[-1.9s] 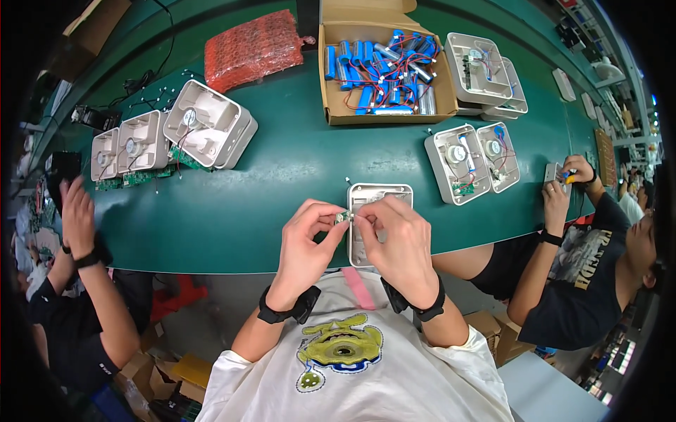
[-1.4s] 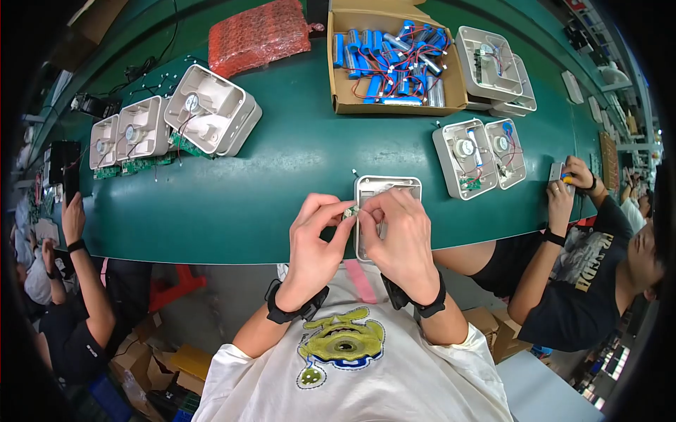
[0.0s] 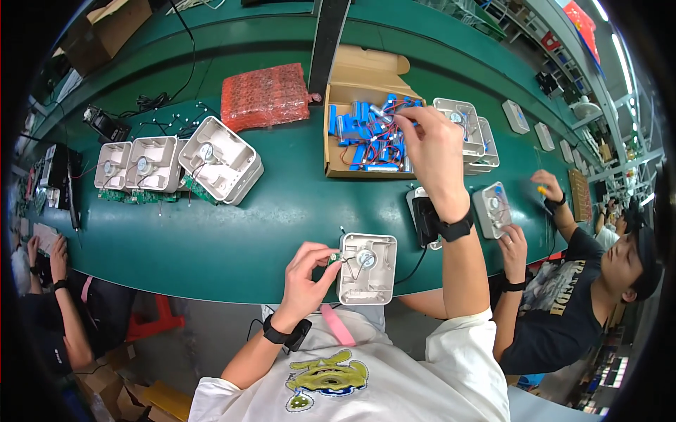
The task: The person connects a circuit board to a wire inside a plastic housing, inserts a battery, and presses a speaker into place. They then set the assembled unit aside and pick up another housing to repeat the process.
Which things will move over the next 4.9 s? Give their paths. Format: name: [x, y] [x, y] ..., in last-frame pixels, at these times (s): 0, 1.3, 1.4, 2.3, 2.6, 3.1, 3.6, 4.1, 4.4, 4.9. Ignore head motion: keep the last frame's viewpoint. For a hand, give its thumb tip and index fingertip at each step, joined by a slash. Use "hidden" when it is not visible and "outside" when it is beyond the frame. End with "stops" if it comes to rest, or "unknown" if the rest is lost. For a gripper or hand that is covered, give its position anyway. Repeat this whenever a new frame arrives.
white plastic housing: [367, 269] [367, 269] [367, 269] [367, 269] [367, 269] [367, 269] [367, 266] [366, 265] [367, 264] [385, 241]
blue battery with wires: [382, 114] [383, 243] [387, 241] [380, 245] [382, 243] [380, 249] [378, 249] [376, 247] [379, 250] [392, 225]
green circuit board: [334, 258] [336, 258] [336, 257] [336, 269] [333, 269] [349, 288] [369, 289] [364, 292] [367, 293] [384, 272]
left hand: [337, 265]/[337, 251] [339, 265]/[340, 252] [340, 263]/[340, 250] [340, 269]/[341, 255] [339, 265]/[342, 251] [341, 269]/[340, 262] [350, 288]/[348, 286] [347, 287]/[346, 281] [352, 295]/[350, 291] [334, 281]/[340, 274]
right hand: [402, 121]/[404, 118] [379, 255]/[378, 253] [368, 258]/[369, 257] [352, 267]/[355, 264] [356, 264]/[359, 258] [365, 300]/[396, 251] [347, 305]/[389, 260] [347, 305]/[385, 262] [348, 305]/[383, 263] [369, 272]/[397, 238]

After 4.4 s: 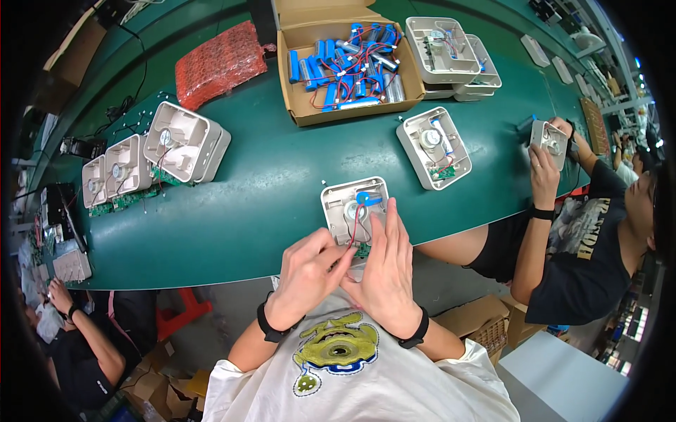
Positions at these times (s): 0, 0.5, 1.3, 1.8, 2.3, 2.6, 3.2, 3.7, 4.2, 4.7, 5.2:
white plastic housing: [357, 217] [374, 186] [442, 152] stops
white plastic housing: [177, 141] [177, 141] [177, 141] [184, 139] [303, 173] [349, 186] stops
white plastic housing: [217, 156] [217, 156] [217, 156] [263, 170] [317, 187] [351, 198] hidden hidden [308, 186] stops
white plastic housing: [122, 166] [122, 166] [122, 166] [122, 166] [219, 158] [243, 161] [239, 166] stops
white plastic housing: [94, 181] [94, 181] [94, 181] [102, 181] [146, 170] [165, 165] stops
white plastic housing: hidden hidden hidden hidden [262, 155] [287, 163] [286, 165] [286, 165] hidden hidden hidden
blue battery with wires: [369, 198] [378, 167] [450, 125] stops
green circuit board: [361, 251] [373, 224] [428, 190] [455, 172] stops
green circuit board: [164, 176] [164, 176] [164, 176] [172, 177] [276, 208] [316, 216] stops
green circuit board: [127, 200] [127, 200] [127, 200] [127, 200] [218, 198] [241, 203] [231, 211] stops
left hand: [349, 254]/[346, 250] [323, 242]/[328, 233] [91, 183]/[78, 186] [105, 182]/[103, 178] [149, 172]/[143, 164] [165, 165]/[158, 156] [294, 250]/[291, 233] [318, 215]/[307, 196] [323, 212]/[317, 195] stops
right hand: [348, 264]/[377, 213] [366, 224]/[389, 181] [387, 182]/[416, 129] [212, 183]/[198, 135] [314, 223]/[331, 178] [348, 235]/[378, 191] [350, 201]/[336, 194] [359, 173]/[358, 165] [361, 183]/[363, 177] [342, 204]/[341, 198] [345, 204]/[343, 199]

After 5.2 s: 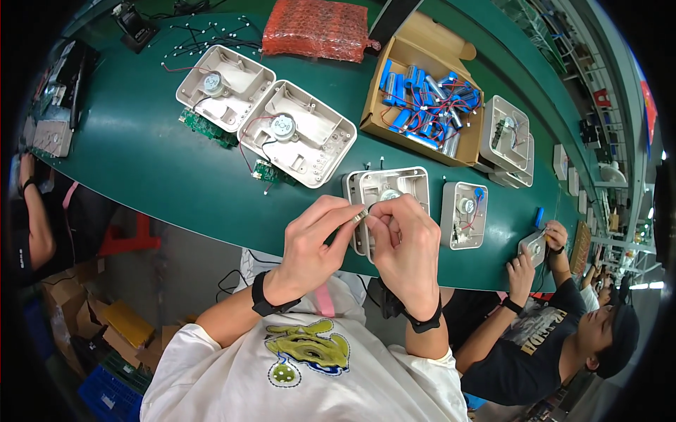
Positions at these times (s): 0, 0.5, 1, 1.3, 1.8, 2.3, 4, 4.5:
blue battery with wires: hidden hidden hidden [475, 97] [430, 190] [420, 197] [403, 211] [402, 211]
green circuit board: [359, 216] [350, 211] [348, 209] [348, 206] [348, 206] [350, 208] [360, 240] [381, 246]
left hand: [351, 222]/[360, 205] [346, 217]/[352, 202] [344, 214]/[350, 197] [344, 211]/[349, 194] [345, 210]/[350, 195] [347, 211]/[353, 194] [362, 225]/[361, 208] [364, 247]/[367, 243]
right hand: [375, 220]/[378, 216] [446, 176]/[448, 166] [444, 103]/[442, 96] [513, 92]/[506, 86] [476, 179]/[471, 158] [442, 178]/[437, 172] [352, 256]/[418, 209] [361, 242]/[419, 211]

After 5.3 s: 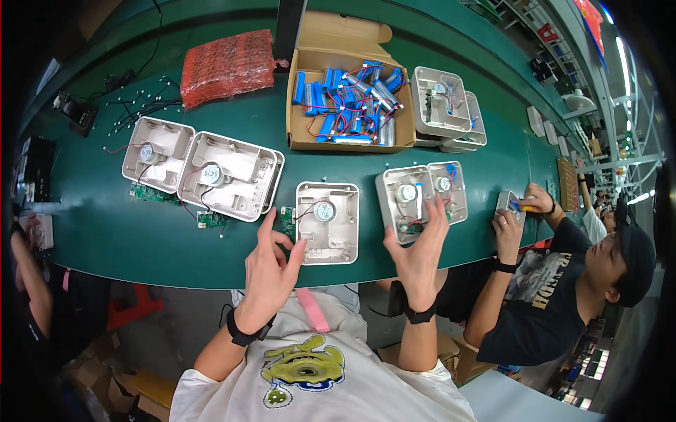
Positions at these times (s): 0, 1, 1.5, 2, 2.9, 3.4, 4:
green circuit board: [412, 228] [423, 217] stops
green circuit board: [287, 223] [297, 234] [300, 234] [296, 233] [293, 235] stops
left hand: [301, 244]/[276, 215] [308, 240]/[297, 238] [309, 241]/[303, 230] stops
right hand: [391, 231]/[427, 199] [349, 224]/[345, 219] [359, 224]/[357, 219] [366, 222]/[364, 214] [327, 235]/[331, 235] [322, 235]/[326, 235] [322, 234]/[323, 229]

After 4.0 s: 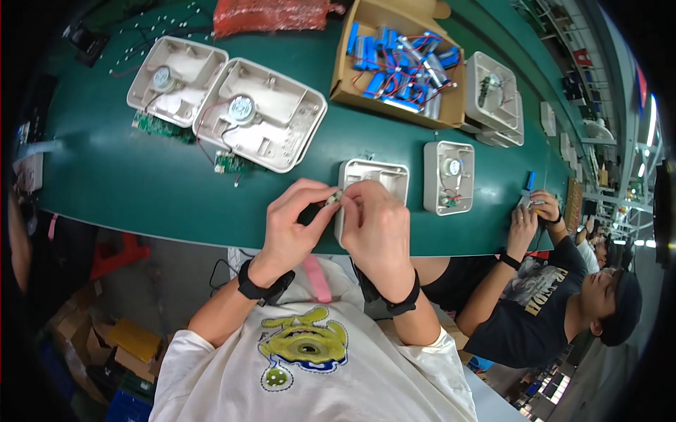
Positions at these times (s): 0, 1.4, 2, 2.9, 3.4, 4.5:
blue battery with wires: hidden [407, 167] [391, 188] [376, 211] [368, 223] [381, 205]
green circuit board: [332, 199] [331, 197] [333, 198] [338, 196] [338, 199] [343, 227]
left hand: [336, 207]/[336, 191] [334, 206]/[331, 191] [335, 204]/[333, 190] [336, 203]/[340, 184] [335, 204]/[339, 185] [344, 216]/[345, 206]
right hand: [351, 198]/[354, 194] [500, 170]/[483, 156] [418, 186]/[417, 172] [352, 206]/[354, 200] [354, 206]/[354, 204] [333, 243]/[399, 194]

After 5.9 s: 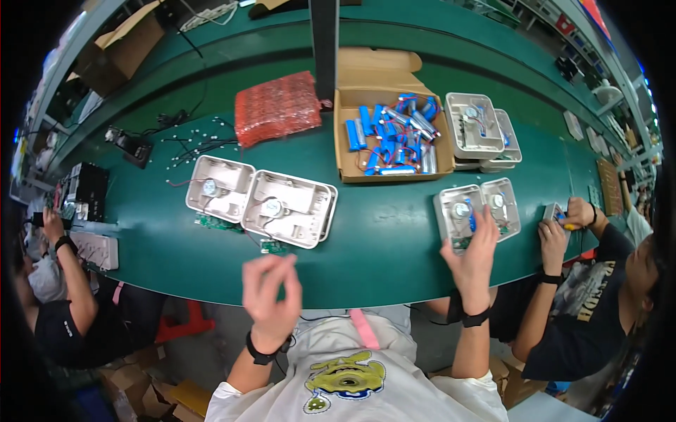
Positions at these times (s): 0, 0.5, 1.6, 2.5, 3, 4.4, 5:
white plastic housing: [286, 209] [284, 209] [374, 259] stops
blue battery with wires: [472, 219] [484, 210] [484, 210] [484, 210] [484, 210] hidden hidden
blue battery with wires: hidden hidden hidden hidden hidden [389, 136] [397, 228]
green circuit board: [462, 244] [479, 237] [479, 237] [479, 237] [479, 237] hidden hidden
green circuit board: [276, 247] [275, 246] [335, 258] [335, 251] [340, 257] [331, 255] [331, 252]
left hand: [294, 270]/[295, 259] [254, 241]/[257, 228] [331, 268]/[320, 248] [336, 259]/[334, 243] [340, 264]/[341, 244] [336, 261]/[334, 241] [332, 257]/[335, 242]
right hand: [451, 243]/[478, 211] [324, 240]/[330, 185] [367, 229]/[357, 219] [380, 252]/[377, 248] [359, 256]/[359, 256] [394, 142]/[393, 126] [435, 178]/[421, 162]

